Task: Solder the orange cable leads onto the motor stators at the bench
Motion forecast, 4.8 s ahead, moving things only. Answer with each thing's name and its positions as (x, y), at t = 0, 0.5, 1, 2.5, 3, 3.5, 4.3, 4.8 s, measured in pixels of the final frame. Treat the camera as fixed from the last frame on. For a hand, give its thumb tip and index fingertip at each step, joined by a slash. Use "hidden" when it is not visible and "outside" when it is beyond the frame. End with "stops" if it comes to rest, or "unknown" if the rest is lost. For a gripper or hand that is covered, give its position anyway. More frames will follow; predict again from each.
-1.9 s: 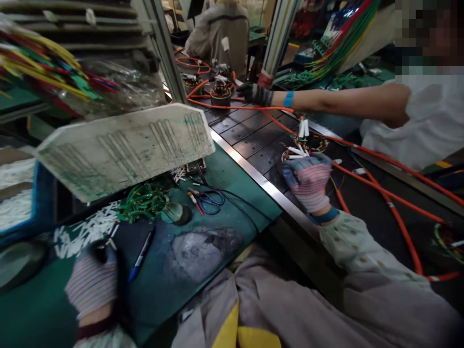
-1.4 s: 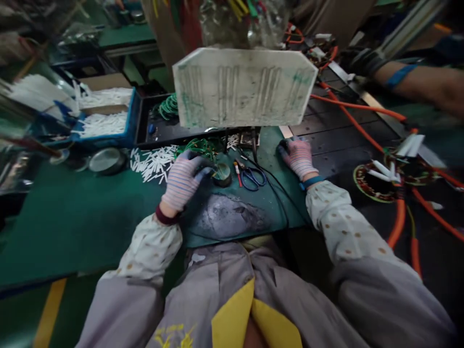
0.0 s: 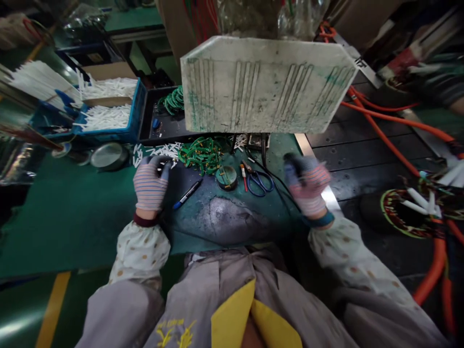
motor stator with orange cable: hidden hidden hidden (313, 52) (342, 110) (379, 132) (233, 222) (235, 221)
small red-handled flux brush: (244, 177) (242, 170) (236, 189) hidden (245, 182) stops
left hand: (171, 162)/(171, 159) (224, 168)/(225, 167) (224, 169)/(225, 169) unknown
right hand: (285, 163)/(282, 156) (247, 180)/(245, 177) (240, 199)/(235, 188) (304, 69)/(311, 63) (325, 113)/(333, 113) (421, 120)/(363, 127) (265, 228)/(253, 216) (260, 248)/(250, 246)

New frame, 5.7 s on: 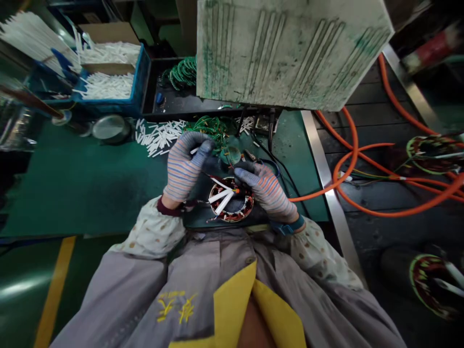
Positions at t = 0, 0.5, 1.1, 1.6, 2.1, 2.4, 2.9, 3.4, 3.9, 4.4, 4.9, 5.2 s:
motor stator with orange cable: (231, 199) (232, 199) (233, 200) (228, 197) (223, 191) stops
black corded soldering iron: (272, 124) (272, 124) (272, 124) (272, 124) (284, 121) (280, 155) (247, 176) (262, 201) (262, 207) (267, 205) (252, 182) (262, 203)
left hand: (216, 146)/(218, 149) (228, 153)/(225, 153) (241, 161)/(227, 163) (233, 185)/(238, 174) (232, 165)/(227, 166) (231, 165)/(226, 166) (229, 162)/(227, 163) (227, 164)/(225, 161) stops
right hand: (229, 169)/(229, 172) (231, 168)/(231, 172) (230, 172)/(229, 176) (238, 212)/(236, 189) (264, 125)/(263, 122) (253, 144)/(250, 137) (241, 171)/(233, 161) (251, 191)/(245, 185) (246, 200)/(241, 194) (252, 192)/(245, 186) (242, 176)/(236, 164) (249, 193)/(242, 191)

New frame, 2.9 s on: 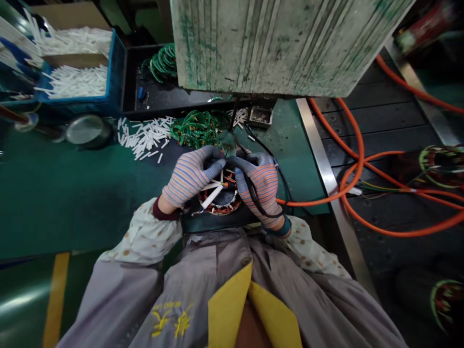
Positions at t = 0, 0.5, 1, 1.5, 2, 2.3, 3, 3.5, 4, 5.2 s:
black corded soldering iron: (245, 176) (264, 201) (265, 207) (270, 206) (252, 181) (266, 204) (262, 205) (249, 179) (264, 202) (266, 198)
right hand: (238, 171)/(229, 160) (250, 191)/(243, 185) (246, 201)/(240, 194) (252, 193)/(244, 186) (239, 175)/(233, 163) (249, 194)/(241, 192) (247, 196)/(237, 194) (233, 166)/(225, 155) (243, 197)/(236, 190) (248, 192)/(239, 186)

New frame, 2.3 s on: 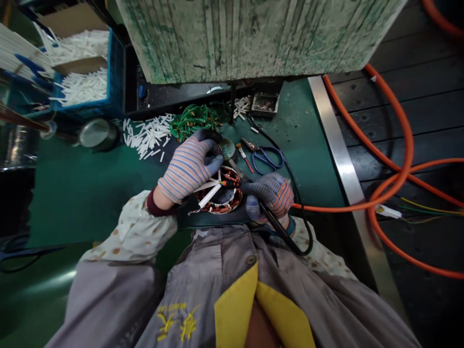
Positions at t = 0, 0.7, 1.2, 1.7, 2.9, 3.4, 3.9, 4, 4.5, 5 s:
black corded soldering iron: (261, 205) (260, 205) (246, 177) (262, 202) (261, 200) (261, 203) (242, 178) (241, 176) (261, 200) (260, 200)
right hand: (246, 193)/(238, 190) (245, 194)/(236, 191) (231, 162)/(222, 151) (241, 196)/(236, 187) (244, 190)/(236, 184) (240, 188)/(231, 185) (228, 168)/(220, 151) (228, 161)/(218, 144) (239, 188)/(234, 184) (236, 189)/(231, 184)

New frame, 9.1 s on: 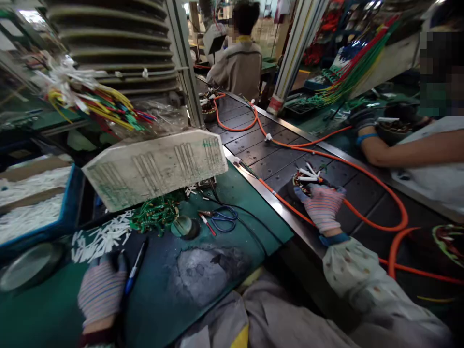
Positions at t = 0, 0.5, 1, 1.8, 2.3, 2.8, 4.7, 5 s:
motor stator with orange cable: (308, 186) (392, 232) stops
left hand: (126, 253)/(124, 264) (119, 257)/(119, 255) (130, 228)/(135, 220) (175, 227)/(188, 223) (167, 232)/(182, 227) (109, 227)/(110, 222) (129, 234)/(133, 226) (124, 231)/(121, 230)
right hand: (299, 187)/(308, 191) (288, 193)/(290, 192) (239, 185)/(240, 182) (238, 183)/(239, 182) (234, 183)/(233, 181) stops

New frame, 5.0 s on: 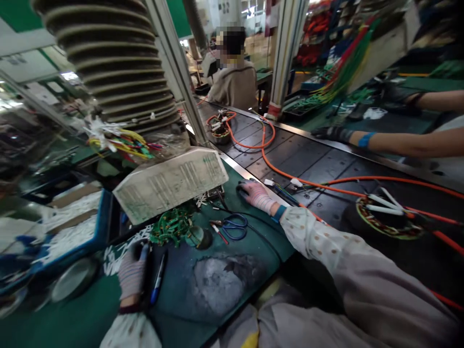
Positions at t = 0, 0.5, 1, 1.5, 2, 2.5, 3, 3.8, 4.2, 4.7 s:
left hand: (146, 243)/(144, 243) (146, 244)/(143, 242) (146, 245)/(144, 243) (146, 245)/(144, 244) (146, 245)/(145, 243) (151, 248)/(151, 245) (156, 245)/(154, 244) (152, 248)/(154, 244) (150, 249)/(153, 245) (128, 266)/(129, 256)

